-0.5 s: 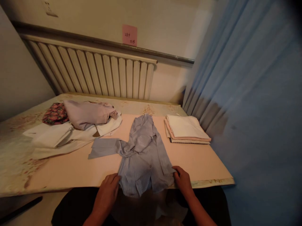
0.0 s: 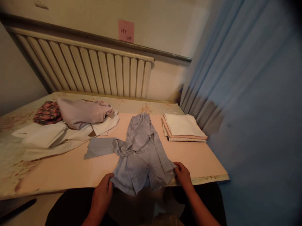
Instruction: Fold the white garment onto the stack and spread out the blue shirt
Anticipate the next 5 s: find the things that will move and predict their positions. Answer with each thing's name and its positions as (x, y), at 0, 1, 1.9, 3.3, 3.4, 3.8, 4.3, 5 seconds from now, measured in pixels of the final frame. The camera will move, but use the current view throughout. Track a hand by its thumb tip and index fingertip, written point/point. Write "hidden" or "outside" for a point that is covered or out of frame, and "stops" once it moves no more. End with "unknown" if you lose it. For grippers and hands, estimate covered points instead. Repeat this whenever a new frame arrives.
left hand: (110, 181)/(113, 175) (111, 180)/(111, 175) (109, 188)/(111, 185) stops
right hand: (176, 167)/(173, 164) (180, 164)/(176, 160) (186, 167)/(183, 165) (187, 169)/(183, 164) (183, 168)/(180, 165) (153, 186)/(153, 187) (154, 183)/(152, 183) (148, 183)/(147, 184)

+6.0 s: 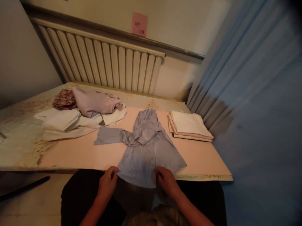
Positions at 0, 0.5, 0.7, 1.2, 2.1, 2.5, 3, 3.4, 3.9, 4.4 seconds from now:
left hand: (116, 174)/(118, 172) (115, 173)/(117, 172) (116, 174)/(117, 172) (116, 174)/(118, 172) (116, 174)/(118, 172) (116, 173)/(118, 172) (116, 174)/(118, 172) (115, 173)/(118, 171) (116, 173)/(118, 172) (115, 160)/(116, 159)
right hand: (161, 176)/(156, 176) (183, 156)/(182, 156) (182, 157)/(181, 158) stops

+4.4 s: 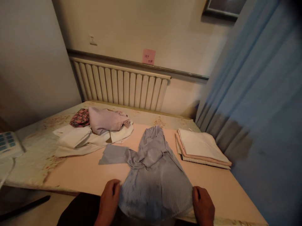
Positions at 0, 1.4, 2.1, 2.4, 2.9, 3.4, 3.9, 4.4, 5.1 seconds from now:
blue pleated shirt: (155, 170) (143, 163) (143, 166) (153, 167) (155, 163) (150, 154) (148, 150) (147, 151) (152, 154)
left hand: (118, 184)/(119, 183) (120, 144)/(125, 142) (126, 147)/(131, 147) (129, 148)/(132, 149) (132, 152)/(134, 151) stops
right hand: (195, 189)/(194, 190) (133, 157)/(133, 144) (153, 140)/(155, 142) (194, 137)/(198, 136) (178, 145)/(181, 141) (139, 133)/(141, 132) (136, 128)/(135, 128) (148, 124)/(147, 125) (166, 129)/(167, 129)

